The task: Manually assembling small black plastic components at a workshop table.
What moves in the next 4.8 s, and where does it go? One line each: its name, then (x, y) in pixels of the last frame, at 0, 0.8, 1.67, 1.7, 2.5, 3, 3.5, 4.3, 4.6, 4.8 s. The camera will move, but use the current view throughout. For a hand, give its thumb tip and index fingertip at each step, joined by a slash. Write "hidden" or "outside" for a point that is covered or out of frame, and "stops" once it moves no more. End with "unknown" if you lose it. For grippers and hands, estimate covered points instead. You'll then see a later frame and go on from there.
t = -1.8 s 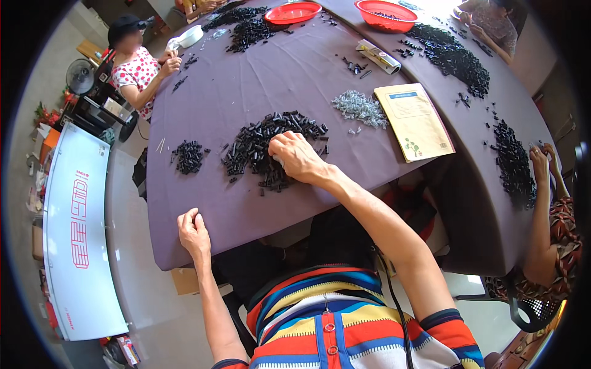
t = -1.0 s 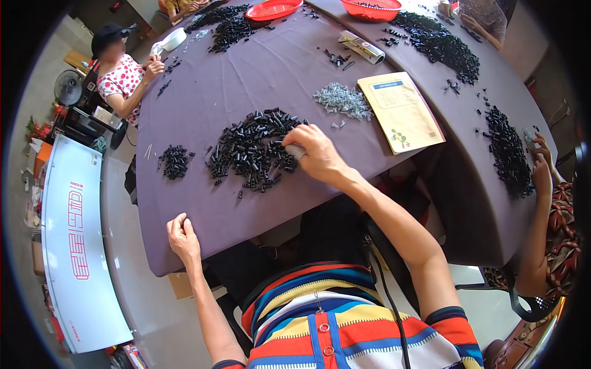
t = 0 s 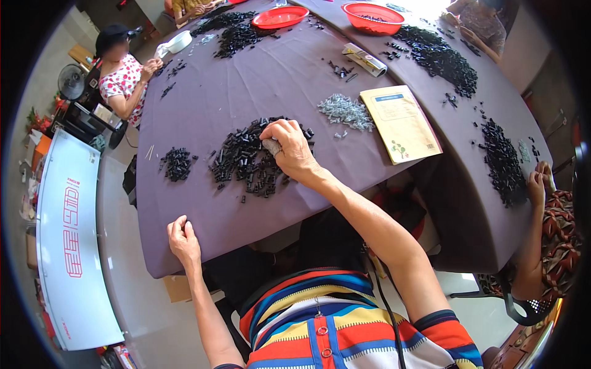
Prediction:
left hand: (187, 224)/(183, 218) (184, 223)/(180, 216) (174, 227)/(168, 222) (175, 226)/(169, 221) (256, 213)/(259, 202) (259, 219)/(257, 210) (260, 219)/(261, 214) (244, 215)/(251, 208) stops
right hand: (276, 145)/(266, 138) (319, 130)/(313, 123) (312, 127)/(311, 125) (314, 127)/(312, 125) (268, 208)/(259, 205) (267, 207)/(261, 205) (279, 215)/(257, 211) (254, 200)/(244, 198) (260, 191)/(241, 191) (266, 199)/(253, 197)

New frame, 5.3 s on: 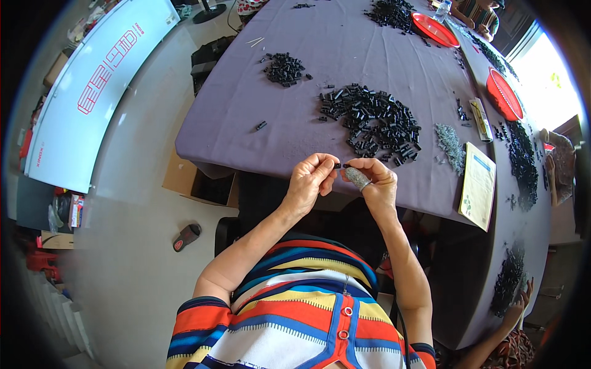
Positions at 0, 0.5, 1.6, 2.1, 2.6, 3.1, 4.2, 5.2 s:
small black plastic tube: (337, 166) (337, 164) (336, 165) (341, 176) (343, 178) hidden (266, 131) (266, 131)
left hand: (330, 159)/(337, 162) (334, 165)/(341, 160) (332, 165)/(335, 153) (338, 170)/(336, 152) (339, 173)/(339, 154) (321, 156)/(320, 149) (413, 363)/(412, 366) (404, 354)/(441, 362)
right hand: (350, 175)/(349, 164) (350, 182)/(348, 170) (344, 178)/(348, 168) (337, 190)/(341, 165) (334, 190)/(343, 174) (336, 184)/(345, 161) (346, 177)/(346, 167) (370, 169)/(369, 160)

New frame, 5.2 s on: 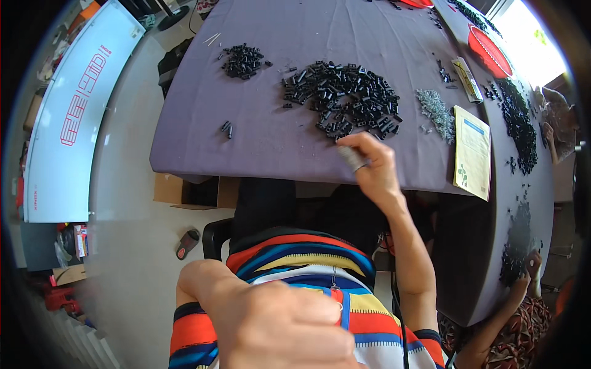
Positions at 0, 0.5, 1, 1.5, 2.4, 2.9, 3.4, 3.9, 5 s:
left hand: outside outside outside (483, 329)/(496, 294) (419, 231)/(421, 214) (392, 192)/(393, 187) (391, 188)/(393, 184) (388, 142)/(387, 137) (370, 129)/(371, 139)
right hand: (346, 152)/(343, 143) (439, 139)/(437, 129) (435, 140)/(433, 131) (436, 140)/(435, 130) (428, 138)/(425, 126) (432, 138)/(432, 131) (424, 136)/(426, 131) (403, 137)/(401, 123) (375, 137)/(378, 126)

